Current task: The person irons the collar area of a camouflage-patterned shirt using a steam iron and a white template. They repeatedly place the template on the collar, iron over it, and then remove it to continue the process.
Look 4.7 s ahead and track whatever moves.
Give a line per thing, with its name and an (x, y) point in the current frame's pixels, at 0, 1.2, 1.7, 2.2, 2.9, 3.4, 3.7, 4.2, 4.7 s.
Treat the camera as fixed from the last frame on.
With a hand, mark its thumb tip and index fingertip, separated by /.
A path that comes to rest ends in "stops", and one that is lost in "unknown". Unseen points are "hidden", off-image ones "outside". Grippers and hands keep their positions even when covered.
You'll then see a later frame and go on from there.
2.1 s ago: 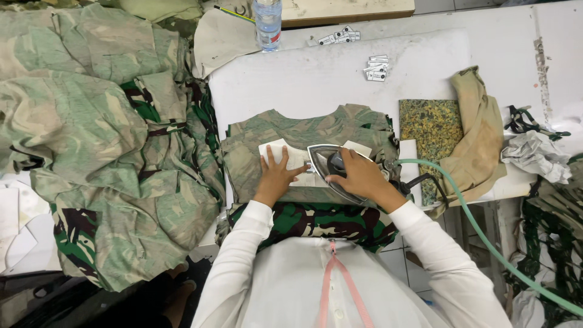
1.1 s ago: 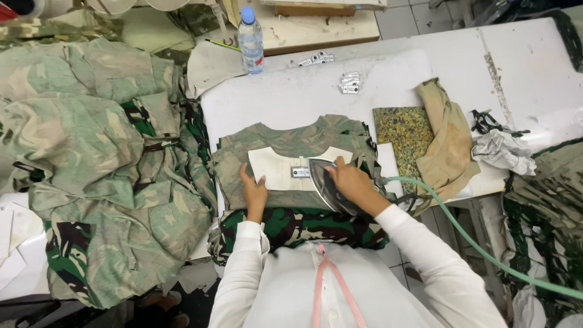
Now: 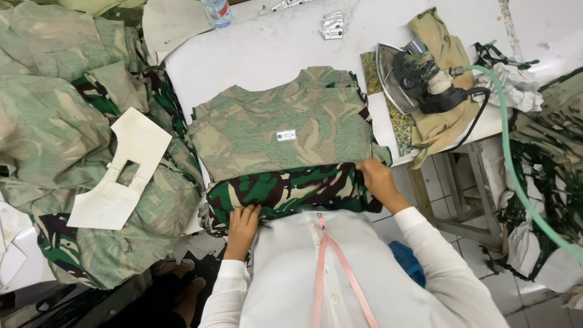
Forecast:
white collar template: (127, 172) (127, 172) (127, 172) (127, 172) (127, 172) (127, 172) (133, 166) (273, 113) (277, 133)
camouflage shirt panel: (291, 190) (297, 178) (301, 177) (297, 168) (283, 128) stops
left hand: (252, 213)/(261, 207) (276, 202)/(266, 181) (288, 179)/(276, 165) (220, 180)/(226, 173) (275, 124)/(280, 111) (120, 179)/(94, 191) (112, 202)/(92, 213) (227, 115)/(219, 108) (252, 134)/(243, 114)
right hand: (357, 168)/(354, 170) (348, 195)/(343, 178) (338, 139)/(337, 144) (370, 151)/(365, 149) (316, 106)/(312, 97) (283, 166)/(264, 156) (292, 195)/(276, 198) (288, 187)/(274, 185) (300, 125)/(303, 106)

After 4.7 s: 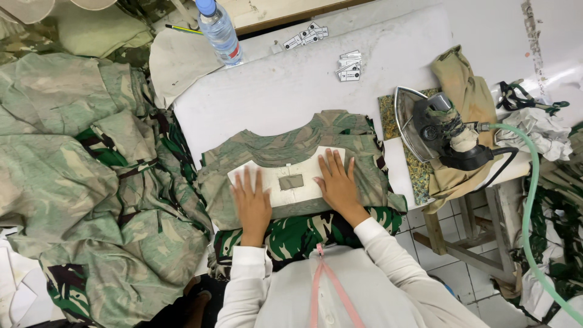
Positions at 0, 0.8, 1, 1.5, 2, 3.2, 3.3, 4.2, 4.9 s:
left hand: (265, 189)/(256, 170) (281, 198)/(269, 174) (280, 197)/(269, 173) (230, 189)/(216, 188) (233, 181)/(228, 174) (281, 202)/(271, 175) stops
right hand: (315, 178)/(319, 157) (315, 179)/(322, 161) (315, 178)/(323, 160) (315, 178)/(322, 160) (316, 178)/(323, 159) (317, 178)/(326, 160) (317, 178)/(326, 160) (318, 178)/(326, 160) (366, 162)/(374, 162)

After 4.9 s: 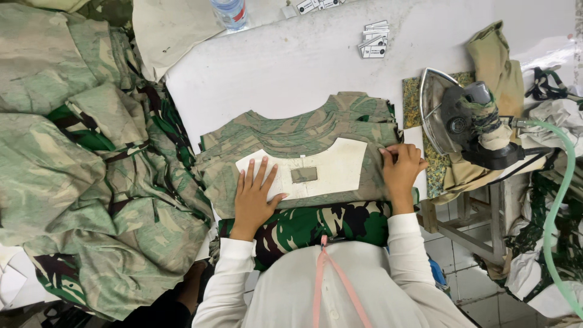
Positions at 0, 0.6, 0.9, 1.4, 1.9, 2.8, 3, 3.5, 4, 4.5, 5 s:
small bunch of white labels: (373, 49) (373, 49) (373, 49) (373, 49) (373, 49) (373, 49) (373, 49) (369, 43) (366, 37) (317, 71) (322, 72)
right hand: (381, 152)/(390, 153) (336, 173)/(339, 151) (329, 175)/(332, 152) (332, 172)/(333, 152) (330, 176)/(333, 154) (334, 178)/(337, 160) (338, 169)/(341, 153) (368, 50)/(358, 28) (357, 49)/(354, 42) (323, 84)/(323, 67) (335, 84)/(340, 82)

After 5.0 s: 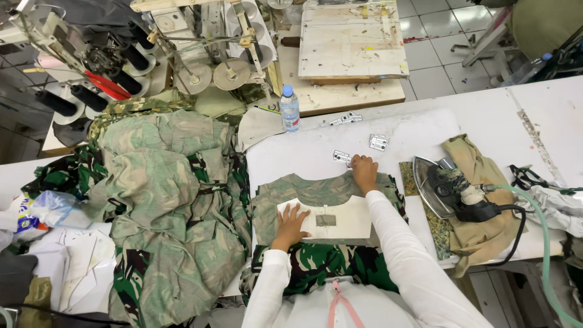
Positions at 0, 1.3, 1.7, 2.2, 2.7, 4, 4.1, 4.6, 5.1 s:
steam iron with green hose: (448, 190) (448, 190) (448, 190) (448, 190) (448, 190) (448, 190) (448, 190) (448, 190) (395, 208)
small white printed label: hidden hidden hidden hidden (352, 160) (329, 222) stops
left hand: (310, 236)/(309, 213) (311, 235)/(310, 213) (312, 235)/(311, 212) (313, 234)/(311, 212) (312, 234)/(311, 212) (313, 235)/(320, 222) stops
right hand: (351, 165)/(354, 164) (352, 163)/(353, 157) (353, 160)/(355, 158) (350, 159)/(352, 157) (350, 162)/(352, 158) (333, 223)/(338, 216) (332, 224)/(338, 216) (392, 191)/(406, 179) (400, 201)/(404, 183)

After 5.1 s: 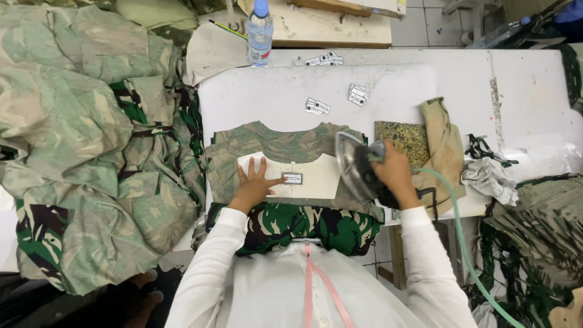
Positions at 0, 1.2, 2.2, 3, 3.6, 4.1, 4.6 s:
steam iron with green hose: (364, 169) (314, 182) (420, 157) stops
white collar template: (291, 178) (291, 178) (287, 177) (343, 122) stops
camouflage shirt panel: (299, 224) (299, 224) (299, 224) (299, 224) (310, 222) (320, 218) (299, 171)
left hand: (274, 192)/(284, 179) (301, 327)/(328, 306) (288, 299)/(308, 284) (267, 240)/(268, 235) (288, 236)/(273, 223) (256, 206)/(263, 199) (267, 162)/(258, 138)
right hand: (373, 164)/(380, 145) (298, 168)/(305, 149) (324, 172)/(324, 147) (336, 245)/(335, 237) (368, 210)/(365, 210) (402, 215)/(391, 209) (338, 155)/(339, 148)

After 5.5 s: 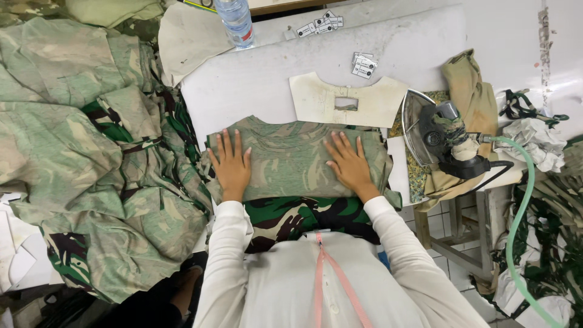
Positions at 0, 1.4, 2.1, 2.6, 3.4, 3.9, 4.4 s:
white collar template: (346, 104) (340, 101) (292, 165) stops
left hand: (252, 151)/(240, 133) (297, 102)/(291, 99) (256, 176)/(222, 159) (275, 183)/(269, 157) stops
right hand: (326, 161)/(324, 141) (341, 152)/(353, 133) (323, 161)/(326, 143) stops

